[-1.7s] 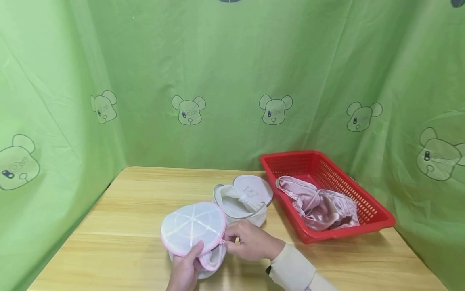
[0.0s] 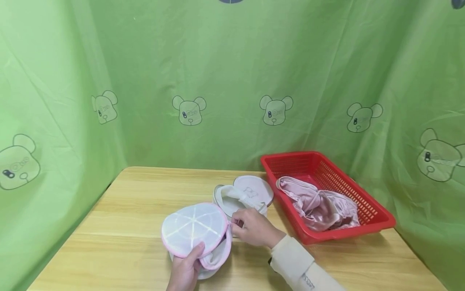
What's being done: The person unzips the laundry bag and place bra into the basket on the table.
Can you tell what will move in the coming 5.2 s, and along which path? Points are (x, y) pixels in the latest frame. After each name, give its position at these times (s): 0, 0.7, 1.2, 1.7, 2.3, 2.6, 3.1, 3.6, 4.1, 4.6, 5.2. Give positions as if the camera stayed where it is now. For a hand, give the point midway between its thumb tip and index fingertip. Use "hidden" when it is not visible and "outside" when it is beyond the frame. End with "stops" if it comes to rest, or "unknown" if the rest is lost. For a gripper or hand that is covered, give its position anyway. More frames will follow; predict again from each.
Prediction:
white mesh laundry bag with pink trim: (197, 238) (198, 239) (199, 240) (202, 240) (204, 241) (207, 243) (213, 245) (219, 247) (219, 246) (220, 245) (207, 239)
left hand: (212, 235) (213, 236) (213, 237) (216, 238) (219, 241) (222, 243) (228, 250) (233, 258) (232, 257) (233, 255) (218, 237)
right hand: (246, 227) (247, 221) (246, 216) (245, 212) (245, 209) (244, 207) (243, 208) (241, 207) (241, 204) (243, 202) (235, 209)

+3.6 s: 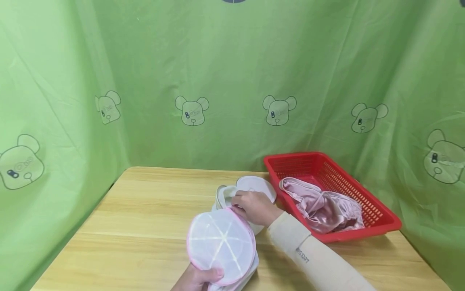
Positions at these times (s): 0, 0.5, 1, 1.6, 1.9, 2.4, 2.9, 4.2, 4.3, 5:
white mesh laundry bag with pink trim: (222, 248) (222, 248) (223, 246) (210, 240) (203, 239) (201, 241) (203, 248) (202, 254) stops
left hand: (236, 260) (235, 259) (235, 256) (221, 238) (214, 234) (212, 233) (189, 230) (197, 234) stops
right hand: (244, 208) (244, 205) (246, 202) (238, 210) (234, 225) (234, 224) (235, 213) (234, 190) stops

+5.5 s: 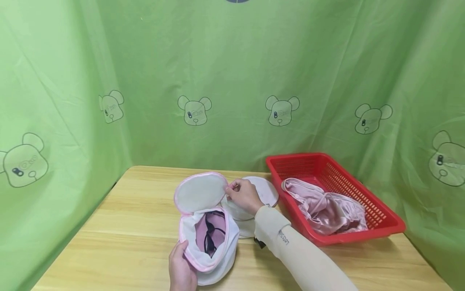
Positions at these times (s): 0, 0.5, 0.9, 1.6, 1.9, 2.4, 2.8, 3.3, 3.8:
right hand: (238, 190) (238, 190) (239, 191) (236, 195) (228, 204) (221, 218) (223, 220) (226, 218) (223, 226)

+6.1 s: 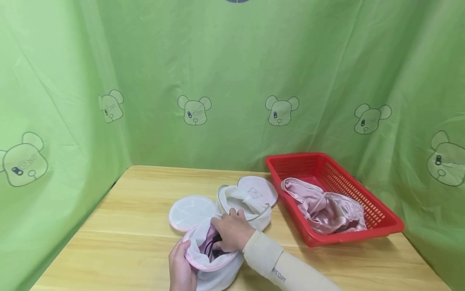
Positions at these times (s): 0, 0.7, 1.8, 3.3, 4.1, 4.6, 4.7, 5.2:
white mesh laundry bag with pink trim: (206, 264) (207, 265) (208, 268) (213, 256) (212, 252) (211, 249) stops
purple bra with black straps: (211, 242) (211, 243) (211, 240) (215, 217) (222, 206) (229, 199) (232, 197) (243, 194)
left hand: (204, 234) (203, 233) (200, 230) (200, 232) (199, 231) (196, 232) stops
right hand: (224, 236) (221, 233) (222, 228) (232, 201) (241, 190) (250, 185) (251, 184) (263, 182)

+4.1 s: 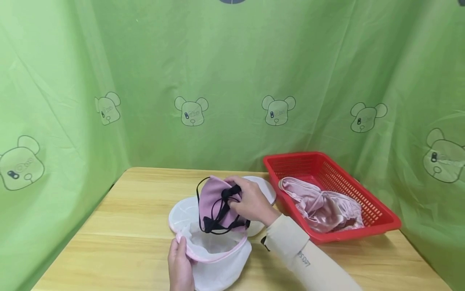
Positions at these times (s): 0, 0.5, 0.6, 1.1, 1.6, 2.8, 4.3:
purple bra with black straps: (219, 206) (227, 199) (229, 197) (241, 194) (257, 193) (291, 184) (325, 177)
right hand: (239, 190) (247, 185) (249, 184) (261, 181) (279, 180) (313, 174) (348, 169)

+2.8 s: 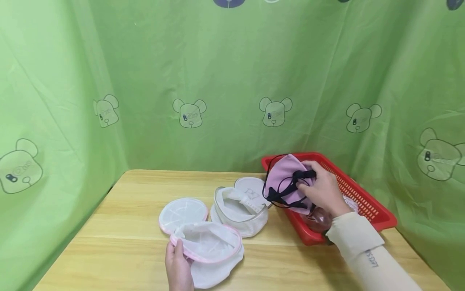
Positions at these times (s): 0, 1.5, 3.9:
purple bra with black straps: (288, 184) (322, 177) hidden
right hand: (310, 174) (344, 169) unknown

